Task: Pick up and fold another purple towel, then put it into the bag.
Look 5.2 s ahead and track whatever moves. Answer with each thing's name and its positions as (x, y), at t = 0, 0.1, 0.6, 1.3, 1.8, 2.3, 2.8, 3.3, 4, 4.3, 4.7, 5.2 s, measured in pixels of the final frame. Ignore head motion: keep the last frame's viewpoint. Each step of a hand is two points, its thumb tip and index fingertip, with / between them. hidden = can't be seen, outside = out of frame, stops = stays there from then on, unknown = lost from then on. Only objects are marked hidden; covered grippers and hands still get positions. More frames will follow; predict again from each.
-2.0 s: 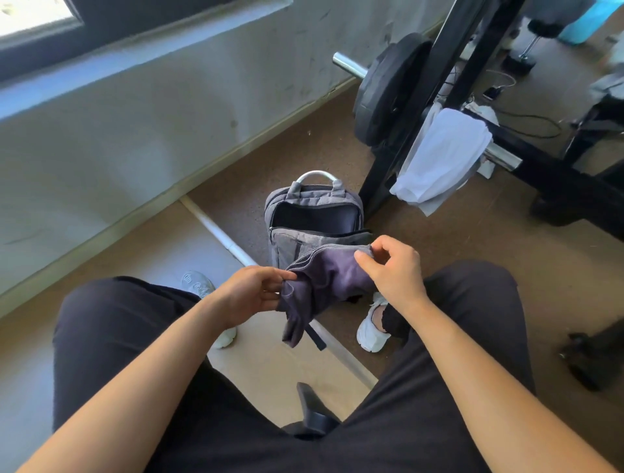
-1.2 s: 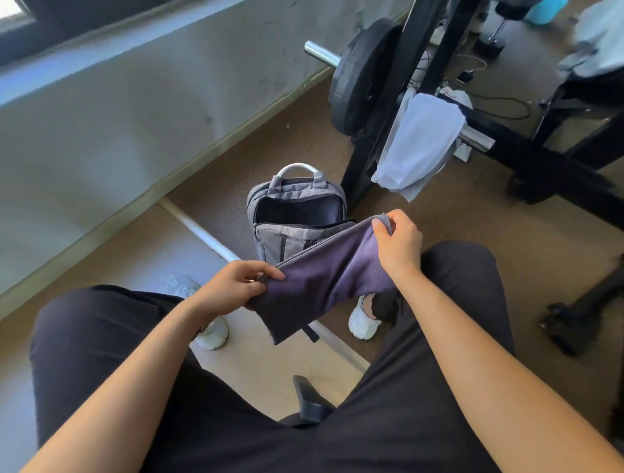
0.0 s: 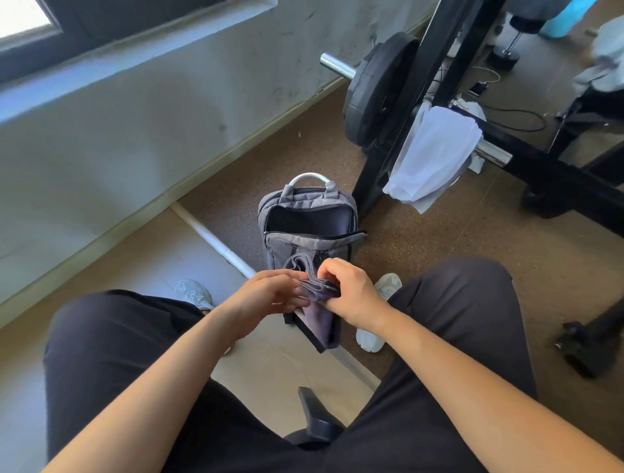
purple towel: (317, 297) (321, 298) (316, 304) (311, 275) (317, 286) (320, 258) (314, 261) (312, 275) (310, 238) (326, 197) (318, 232) (314, 244)
left hand: (298, 285)/(311, 278) (289, 296)/(308, 284) (300, 283)/(282, 272) (298, 289)/(285, 274) (288, 294)/(299, 269) (291, 265)/(293, 248) (278, 272)/(291, 253) (300, 276)/(284, 275) (298, 243)/(292, 221) (289, 223)/(293, 201) (296, 256)/(296, 207) (302, 256)/(298, 201)
right hand: (324, 300)/(323, 284) (331, 296)/(325, 285) (341, 279)/(337, 274) (334, 263)/(336, 258) (341, 273)/(328, 267) (345, 257)/(335, 250) (350, 250)/(334, 240) (328, 275)/(337, 267) (336, 251)/(310, 244) (352, 210)/(333, 207) (334, 237)/(325, 240) (328, 261)/(325, 252)

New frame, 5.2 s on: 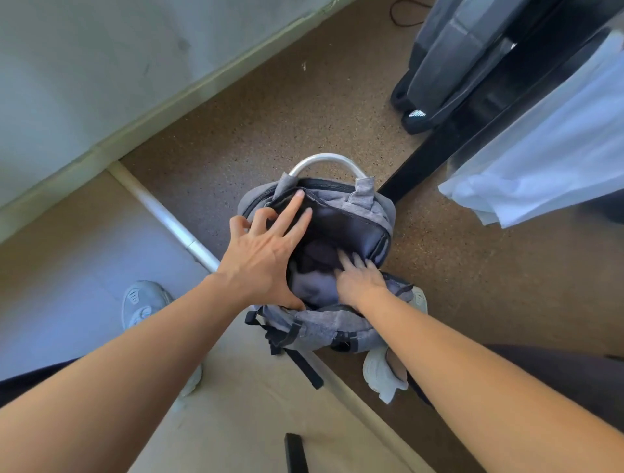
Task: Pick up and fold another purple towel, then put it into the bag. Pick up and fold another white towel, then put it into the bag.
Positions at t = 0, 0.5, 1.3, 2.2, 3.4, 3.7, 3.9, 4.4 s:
purple towel: (320, 257) (312, 254) hidden (366, 275) (366, 275) (366, 275) hidden hidden
white towel: (556, 146) (556, 146) (556, 146) (565, 144) (618, 299) (507, 271) (522, 256) (458, 367)
gray towel: (517, 223) (517, 223) (517, 223) (517, 223) (567, 161) (572, 157) stops
left hand: (306, 310)/(305, 208) (306, 307)/(305, 210) (313, 275)/(311, 211) (540, 207)/(563, 198) (581, 107)/outside (574, 151)/outside (605, 286)/(619, 242) outside
right hand: (340, 287)/(335, 268) (328, 282)/(315, 260) (348, 263)/(335, 252) outside/(612, 178) outside/(623, 278) outside outside outside

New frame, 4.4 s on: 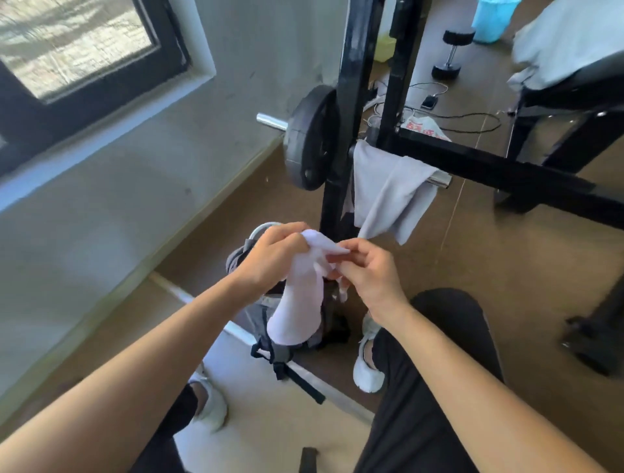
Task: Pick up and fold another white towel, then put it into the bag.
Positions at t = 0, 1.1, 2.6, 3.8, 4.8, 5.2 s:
white towel: (302, 283) (284, 368) (278, 359) (297, 393) (315, 356) (317, 356)
left hand: (305, 247)/(318, 257) (213, 355)/(205, 366) (222, 341)/(201, 331) (257, 355)/(263, 351) (281, 375)/(280, 349) (275, 359)/(278, 356)
right hand: (334, 256)/(332, 255) (300, 327)/(307, 340) (288, 338)/(280, 332) (258, 361)/(268, 354) (283, 327)/(282, 328) (291, 320)/(286, 320)

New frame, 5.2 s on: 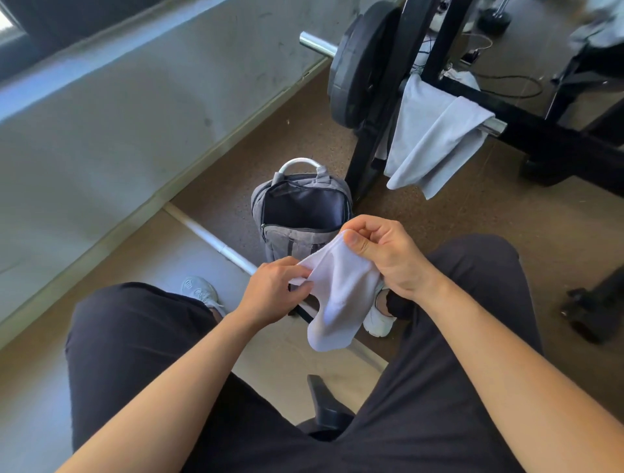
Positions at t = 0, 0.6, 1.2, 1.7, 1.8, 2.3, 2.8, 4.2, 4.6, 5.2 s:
white towel: (339, 291) (340, 256) (294, 254) (301, 277) (298, 264) (313, 284) (298, 290) (305, 284) (291, 285) (279, 274)
left hand: (309, 282)/(312, 280) (270, 269)/(266, 280) (212, 246)/(223, 240) (227, 250)/(222, 253) (227, 247)/(221, 256) (259, 254)/(250, 269) (300, 266)/(300, 279) (284, 260)/(290, 259) (269, 246)/(290, 251) (206, 221)/(245, 220)
right hand: (345, 236)/(338, 237) (395, 207)/(392, 202) (369, 226)/(366, 227) (376, 236)/(372, 239) (376, 232)/(373, 234) (358, 228)/(363, 236) (308, 268)/(307, 263) (335, 258)/(334, 255) (325, 245)/(311, 248) (309, 276)/(303, 281)

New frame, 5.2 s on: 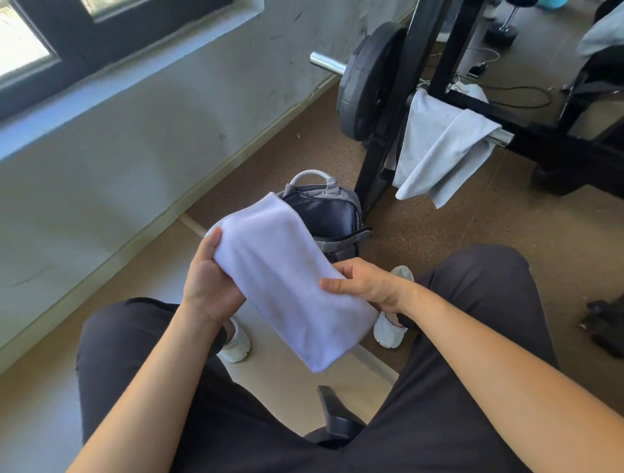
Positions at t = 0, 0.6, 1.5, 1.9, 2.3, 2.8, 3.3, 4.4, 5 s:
white towel: (291, 281) (322, 281) (314, 271) (313, 270) (312, 267) (309, 263) (311, 251) (322, 301) (328, 193)
left hand: (222, 230)/(259, 229) (296, 265)/(304, 266) (295, 262)/(291, 248) (298, 291)/(287, 243) (300, 271)/(307, 268) (301, 278)/(307, 258) (289, 263)/(289, 226) (309, 318)/(312, 293) (292, 214)/(294, 195)
right hand: (320, 283)/(314, 287) (342, 242)/(334, 251) (337, 249)/(331, 239) (330, 269)/(332, 235) (335, 266)/(328, 234) (323, 266)/(310, 257) (344, 253)/(331, 223) (338, 312)/(322, 281) (337, 206)/(338, 192)

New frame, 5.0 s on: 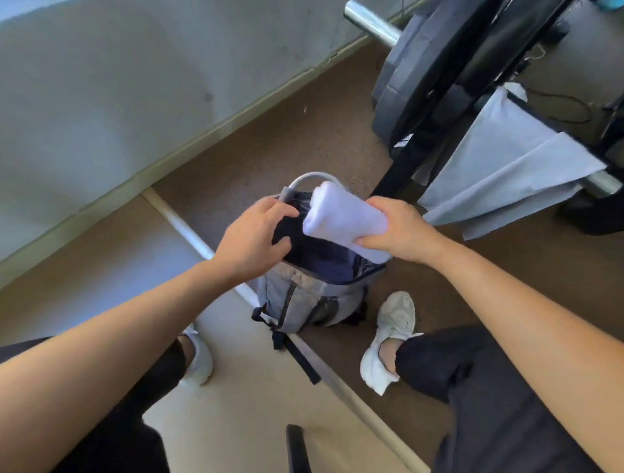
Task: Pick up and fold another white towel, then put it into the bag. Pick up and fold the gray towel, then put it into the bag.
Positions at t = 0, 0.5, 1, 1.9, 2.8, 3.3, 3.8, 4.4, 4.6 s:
white towel: (343, 222) (333, 244) (309, 288) (297, 292) (340, 278) (340, 278) hidden hidden hidden
gray towel: (507, 171) (507, 171) (507, 171) (507, 171) (507, 171) (498, 162) (454, 188) (309, 341) (320, 373)
left hand: (287, 240)/(294, 212) (302, 279)/(304, 214) (298, 293)/(303, 216) (293, 299)/(304, 218) (338, 258)/(330, 251) (497, 231)/(483, 175) (432, 233)/(422, 210) (308, 434)/(311, 360) (347, 461)/(342, 424)
right hand: (352, 240)/(357, 218) (341, 261)/(350, 248) (327, 298)/(324, 280) (298, 306)/(298, 292) (519, 184)/(526, 189) (516, 159)/(518, 172) (588, 201)/(558, 182) (375, 387)/(353, 409) (326, 435)/(316, 468)

